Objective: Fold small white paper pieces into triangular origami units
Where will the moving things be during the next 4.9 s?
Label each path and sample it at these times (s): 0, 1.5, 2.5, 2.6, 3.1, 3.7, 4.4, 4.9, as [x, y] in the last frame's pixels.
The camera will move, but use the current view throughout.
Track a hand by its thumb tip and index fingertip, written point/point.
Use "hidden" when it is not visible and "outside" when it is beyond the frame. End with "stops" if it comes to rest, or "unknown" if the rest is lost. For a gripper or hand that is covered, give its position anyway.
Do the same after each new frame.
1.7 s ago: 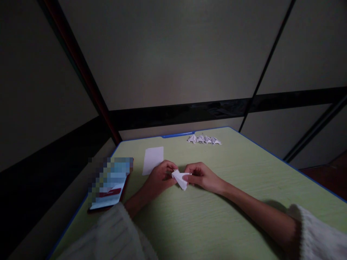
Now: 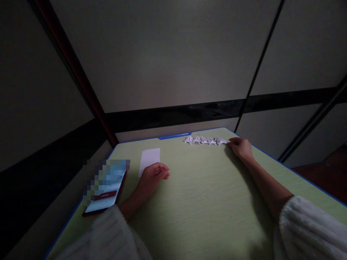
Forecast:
white rectangular paper sheet: [150, 160] [150, 161] [165, 169] [167, 170] [173, 170] [172, 165] [176, 167] [164, 163]
left hand: [167, 172]/[167, 171] [156, 173]/[159, 169] unknown
right hand: [230, 144]/[227, 141] [186, 173]/[186, 176] [186, 162]/[190, 160] [186, 162]/[190, 161] [189, 157]/[190, 149] [186, 160]/[190, 160] [182, 164]/[187, 166] [183, 162]/[185, 159]

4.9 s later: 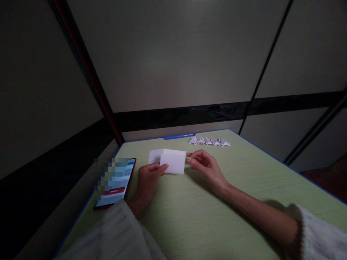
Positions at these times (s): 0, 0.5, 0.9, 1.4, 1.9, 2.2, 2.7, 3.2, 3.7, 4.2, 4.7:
white rectangular paper sheet: [173, 161] [181, 171] [183, 175] [183, 175] [183, 175] [183, 175] [181, 174] [181, 174] [182, 175] [184, 180] [191, 196]
left hand: [168, 165]/[168, 172] [179, 174]/[169, 166] [180, 175]/[175, 160] [177, 172]/[175, 165] [176, 171]/[175, 165] [175, 170]/[174, 165] [174, 170]/[173, 165] [175, 170]/[173, 166] [175, 170]/[174, 164] [176, 172]/[176, 171] [185, 187]/[181, 189]
right hand: [191, 161]/[192, 158] [187, 167]/[190, 169] [187, 169]/[192, 171] [187, 167]/[193, 170] [188, 167]/[194, 171] [188, 167]/[194, 171] [188, 167]/[192, 168] [188, 167]/[194, 169] [187, 167]/[185, 162] [187, 169]/[184, 168] [189, 178]/[181, 177]

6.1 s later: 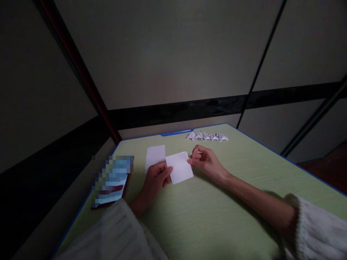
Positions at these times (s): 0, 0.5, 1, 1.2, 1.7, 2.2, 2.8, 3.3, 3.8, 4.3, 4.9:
white rectangular paper sheet: [179, 168] [180, 166] [182, 168] [188, 181] [191, 203] [200, 183] [185, 189] [177, 173] [183, 178] [176, 171] [174, 169]
left hand: [173, 167]/[169, 178] [173, 166]/[169, 177] [180, 176]/[177, 187] [180, 176]/[177, 185] [183, 185]/[179, 192] [177, 175]/[178, 180] [178, 173]/[176, 181] [165, 162]/[164, 171] [175, 168]/[172, 173] [170, 165]/[168, 169] [170, 166]/[169, 169]
right hand: [187, 164]/[194, 159] [187, 165]/[182, 156] [189, 159]/[190, 154] [185, 166]/[187, 166] [183, 185]/[187, 180] [193, 169]/[195, 166] [188, 176]/[191, 180] [192, 161]/[196, 166] [184, 161]/[190, 167] [186, 160]/[182, 157] [185, 170]/[186, 170]

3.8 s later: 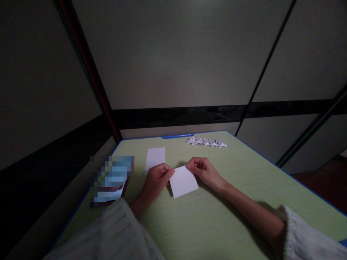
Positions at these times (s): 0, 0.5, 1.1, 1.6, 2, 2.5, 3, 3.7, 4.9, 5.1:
white rectangular paper sheet: [183, 181] [176, 174] [175, 172] [177, 171] [179, 168] [178, 169] [178, 170] [177, 170] [179, 173] [179, 173]
left hand: [176, 171]/[173, 176] [171, 168]/[169, 171] [171, 169]/[170, 171] [172, 168]/[174, 170] [177, 170]/[175, 164] [176, 169]/[174, 165] [176, 169]/[174, 165] [175, 168]/[174, 165] [177, 171]/[175, 168] [177, 171]/[176, 168]
right hand: [185, 165]/[190, 171] [187, 164]/[183, 161] [185, 173]/[187, 173] [184, 167]/[190, 171] [186, 165]/[191, 170] [184, 167]/[191, 172] [184, 168]/[191, 173] [184, 168]/[190, 173] [180, 170]/[182, 173] [180, 170]/[182, 173]

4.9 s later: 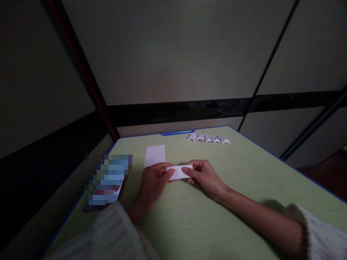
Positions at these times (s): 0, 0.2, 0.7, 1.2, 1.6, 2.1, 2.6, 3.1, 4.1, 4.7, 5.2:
white rectangular paper sheet: [179, 173] [179, 172] [180, 172] [181, 172] [189, 178] [184, 179] [184, 180] [184, 182] [177, 170] [185, 201] [196, 200]
left hand: [178, 170]/[176, 167] [178, 171]/[176, 167] [178, 170]/[177, 166] [178, 170]/[178, 169] [183, 182]/[186, 189] [182, 180]/[179, 191] [184, 179]/[178, 190] [186, 182]/[178, 191] [180, 174]/[177, 184] [184, 190]/[183, 198] [178, 192]/[175, 198]
right hand: [181, 169]/[183, 173] [181, 169]/[183, 172] [182, 170]/[184, 171] [182, 169]/[184, 172] [183, 173]/[189, 175] [179, 177]/[184, 181] [183, 168]/[189, 181] [184, 164]/[189, 175] [183, 166]/[186, 178] [185, 189]/[193, 196] [195, 188]/[200, 191]

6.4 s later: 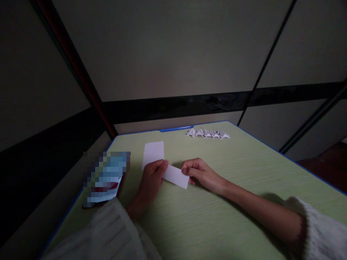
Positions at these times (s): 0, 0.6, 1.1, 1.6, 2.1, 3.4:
white rectangular paper sheet: [175, 176] [174, 173] [178, 179] [179, 180] [181, 167] [183, 179]
left hand: [169, 162]/[164, 176] [166, 160]/[163, 174] [172, 164]/[169, 178] [174, 165]/[170, 179] [181, 170]/[179, 175] [183, 175]/[184, 178]
right hand: [182, 172]/[186, 179] [187, 165]/[189, 167] [185, 169]/[187, 168] [182, 172]/[181, 172] [183, 162]/[185, 170] [182, 183]/[186, 179]

